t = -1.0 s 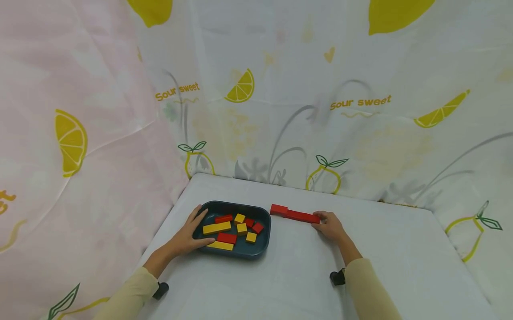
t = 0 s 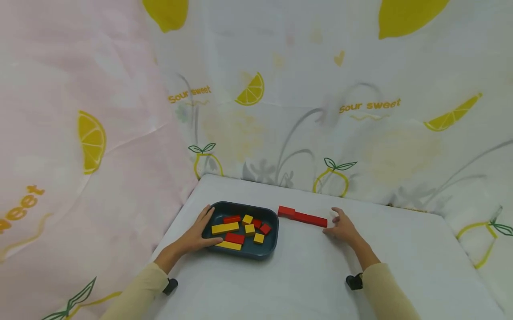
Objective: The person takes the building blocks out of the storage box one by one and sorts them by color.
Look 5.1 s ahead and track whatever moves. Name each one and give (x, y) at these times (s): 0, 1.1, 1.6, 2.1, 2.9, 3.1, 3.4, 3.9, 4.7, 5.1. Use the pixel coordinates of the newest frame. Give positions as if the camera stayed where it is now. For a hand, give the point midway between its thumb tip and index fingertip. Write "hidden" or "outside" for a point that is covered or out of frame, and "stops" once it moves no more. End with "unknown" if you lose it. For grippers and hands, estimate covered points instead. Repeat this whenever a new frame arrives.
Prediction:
right hand: (324, 220) (233, 237) (225, 240) (227, 238) (227, 238) (227, 239) (225, 235) (223, 238) stops

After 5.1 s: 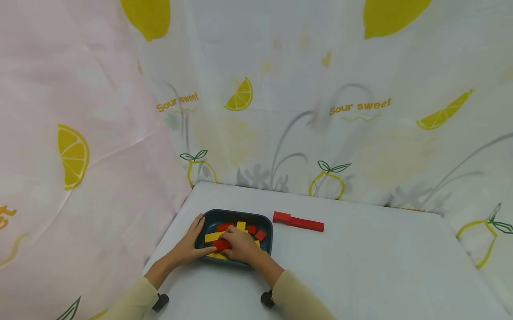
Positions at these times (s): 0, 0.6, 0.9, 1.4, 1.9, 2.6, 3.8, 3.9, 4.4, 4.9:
red rectangular block: (222, 244) (227, 241) (232, 236) (240, 237) (248, 236) (290, 223) (338, 228) stops
right hand: (215, 246) (218, 243) (223, 239) (230, 240) (239, 239) (283, 225) (333, 230) (332, 232) (334, 236) (333, 236)

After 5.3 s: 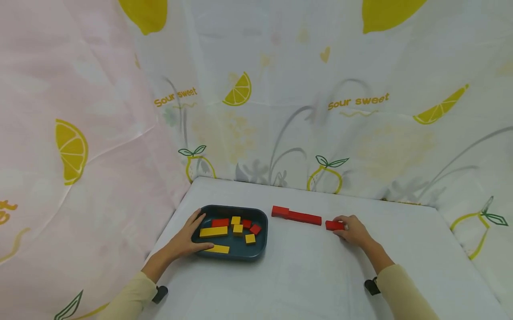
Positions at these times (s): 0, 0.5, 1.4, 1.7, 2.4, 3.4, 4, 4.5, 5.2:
right hand: (331, 229) (331, 227) (329, 226) (329, 226) (328, 225) (328, 224) (330, 224) (334, 224) (304, 221)

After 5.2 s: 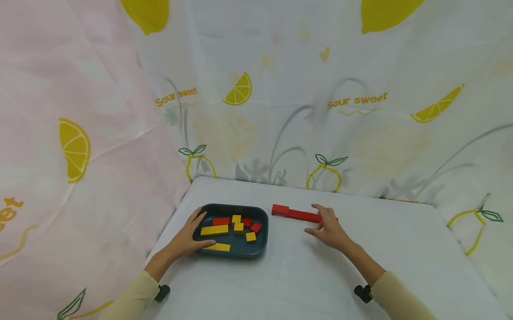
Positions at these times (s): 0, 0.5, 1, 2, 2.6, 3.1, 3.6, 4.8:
right hand: (304, 219) (268, 224) (230, 222) (218, 218) (220, 225) (220, 223) (219, 225) (218, 216)

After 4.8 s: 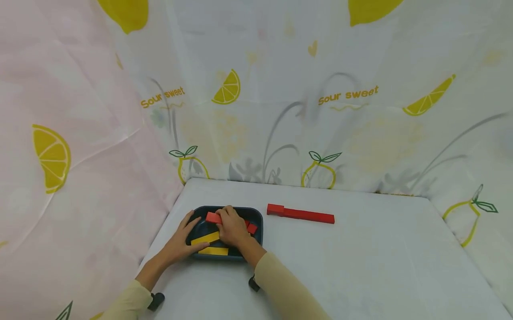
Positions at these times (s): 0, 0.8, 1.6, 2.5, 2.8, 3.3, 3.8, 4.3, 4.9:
red rectangular block: (215, 218) (219, 210) (223, 213) (272, 206) (291, 207) (315, 209) (337, 211) (347, 217) (347, 221)
right hand: (211, 219) (212, 213) (219, 215) (269, 209) (287, 209) (313, 212) (334, 213) (345, 221) (345, 224)

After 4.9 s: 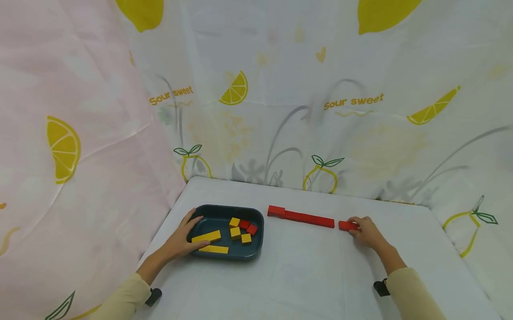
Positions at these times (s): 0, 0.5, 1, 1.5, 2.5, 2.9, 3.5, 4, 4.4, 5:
right hand: (345, 229) (344, 228) (342, 228) (344, 226) (342, 227) (341, 226) (340, 226) (341, 226) (342, 226) (342, 217)

